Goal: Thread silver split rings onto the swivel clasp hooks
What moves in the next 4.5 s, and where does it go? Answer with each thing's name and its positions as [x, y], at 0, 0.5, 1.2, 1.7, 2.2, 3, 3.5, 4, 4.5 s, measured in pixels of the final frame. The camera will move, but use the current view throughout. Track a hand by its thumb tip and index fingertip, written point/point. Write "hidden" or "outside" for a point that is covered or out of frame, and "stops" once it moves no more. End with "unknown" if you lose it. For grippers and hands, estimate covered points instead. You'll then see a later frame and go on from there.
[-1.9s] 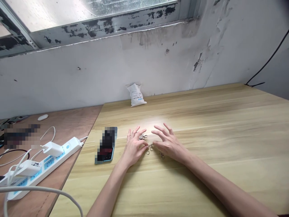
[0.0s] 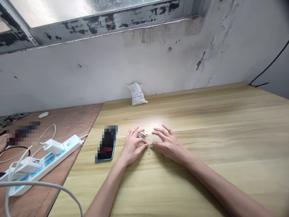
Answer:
left hand: [147, 144]/[147, 147] [146, 140]/[147, 142] [149, 145]/[152, 146] [150, 145]/[152, 146] [150, 143]/[152, 146] [150, 144]/[152, 145] [150, 145]/[152, 146] [150, 144]/[151, 146] [147, 141]/[148, 143]
right hand: [156, 142]/[157, 147] [152, 146]/[151, 143] [154, 145]/[149, 144] [154, 147]/[153, 148] [155, 145]/[155, 147] [154, 145]/[155, 147] [155, 144]/[155, 146] [155, 143]/[156, 146] [157, 140]/[157, 140]

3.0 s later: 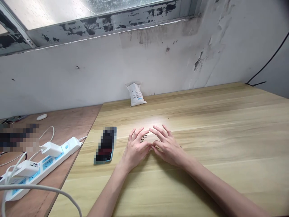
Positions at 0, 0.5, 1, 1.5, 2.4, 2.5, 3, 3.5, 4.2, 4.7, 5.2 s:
silver swivel clasp: [181, 147] hidden hidden hidden [176, 145] [175, 147] [171, 147] [167, 148] [160, 147] stops
silver split ring: [148, 153] [148, 153] [148, 153] [148, 153] hidden hidden hidden [151, 146] [151, 139] hidden hidden
left hand: [149, 145]/[152, 146] [149, 146]/[151, 146] [150, 145]/[151, 146] [146, 142]/[147, 144] [147, 152]/[149, 152] [147, 152]/[149, 152] [148, 146]/[147, 150] [149, 147]/[150, 150] [148, 146]/[150, 146] [149, 139]/[149, 144] [144, 139]/[146, 142]
right hand: [154, 146]/[154, 147] [154, 145]/[154, 146] [154, 144]/[155, 146] [156, 141]/[156, 141] [179, 147]/[179, 147] [179, 147]/[180, 148] [179, 148]/[179, 150] [175, 149]/[174, 152] [165, 147]/[166, 150] stops

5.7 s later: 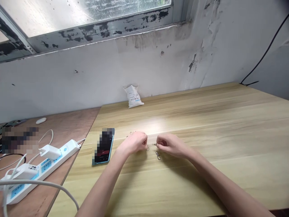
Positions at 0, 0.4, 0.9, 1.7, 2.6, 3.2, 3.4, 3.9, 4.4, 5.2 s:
silver swivel clasp: [155, 144] [151, 136] [151, 136] [154, 132] [148, 139] [149, 137] [149, 137] [149, 137] [150, 136] [150, 141]
left hand: [143, 145]/[143, 147] [147, 144]/[146, 146] [147, 143]/[146, 140] [145, 138]/[146, 142] [146, 140]/[148, 142] [149, 139]/[150, 142] [149, 139]/[150, 141] [148, 139]/[149, 141] [144, 140]/[145, 142] [145, 140]/[146, 144]
right hand: [158, 145]/[160, 147] [151, 137]/[154, 140] [152, 137]/[154, 140] [155, 133]/[156, 137] [149, 140]/[148, 143] [151, 139]/[148, 140] [151, 139]/[148, 140] [151, 139]/[148, 140] [152, 137]/[152, 140] [153, 142]/[154, 146]

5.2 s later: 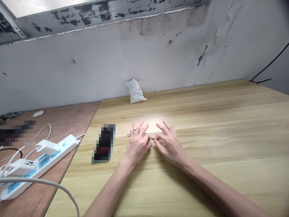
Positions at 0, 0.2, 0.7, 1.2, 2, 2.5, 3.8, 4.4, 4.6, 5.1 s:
right hand: [157, 140]/[157, 144] [156, 140]/[157, 145] [156, 142]/[157, 146] [155, 143]/[156, 147] [155, 145]/[155, 148] [154, 144]/[155, 147] [156, 139]/[154, 140] [155, 141]/[153, 143] [155, 141]/[153, 144] [157, 139]/[153, 140]

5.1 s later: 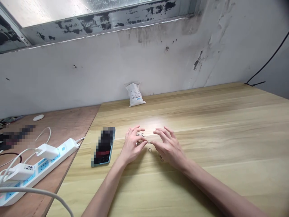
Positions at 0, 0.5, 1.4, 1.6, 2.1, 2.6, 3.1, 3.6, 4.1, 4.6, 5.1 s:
silver swivel clasp: [150, 142] [152, 141] [150, 142] [149, 144] [152, 139] [152, 141] [153, 143] [152, 136] [151, 129] stops
silver split ring: [148, 142] [150, 141] [148, 141] [148, 141] [150, 139] [150, 141] [152, 143] [149, 135] [146, 128] stops
silver swivel clasp: [161, 159] [161, 159] [161, 159] [161, 159] [161, 159] [161, 159] [161, 159] [161, 159] [160, 151] [158, 150] [154, 151]
left hand: [147, 141]/[147, 144] [148, 143]/[149, 142] [146, 140]/[147, 142] [146, 139]/[147, 141] [148, 141]/[149, 139] [148, 139]/[148, 142] [150, 141]/[150, 143] [139, 134]/[140, 136] [150, 151]/[150, 150] [150, 147]/[151, 150] [149, 145]/[153, 148]
right hand: [156, 141]/[152, 143] [158, 139]/[154, 141] [156, 143]/[152, 144] [151, 150]/[151, 145] [156, 140]/[155, 142] [156, 142]/[156, 145] [155, 143]/[158, 147] [159, 143]/[159, 143] [161, 154]/[165, 152] [161, 147]/[162, 151] [156, 149]/[157, 152]

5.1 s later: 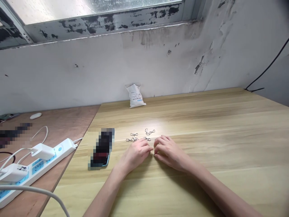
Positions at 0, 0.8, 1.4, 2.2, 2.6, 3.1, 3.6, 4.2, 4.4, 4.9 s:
silver swivel clasp: [154, 154] [153, 148] [152, 143] [155, 142] [153, 143] [152, 141] [155, 140] [154, 141] stops
left hand: [149, 148]/[153, 151] [151, 145]/[154, 145] [147, 143]/[148, 144] [146, 144]/[147, 145] [146, 143]/[147, 147] [151, 146]/[151, 149] [152, 145]/[152, 145] [147, 143]/[147, 146] [147, 144]/[145, 147] [148, 145]/[146, 148]
right hand: [156, 152]/[157, 155] [152, 146]/[150, 147] [154, 145]/[153, 143] [157, 142]/[157, 144] [156, 143]/[157, 146] [155, 141]/[153, 144] [157, 140]/[155, 144] [157, 142]/[155, 142] stops

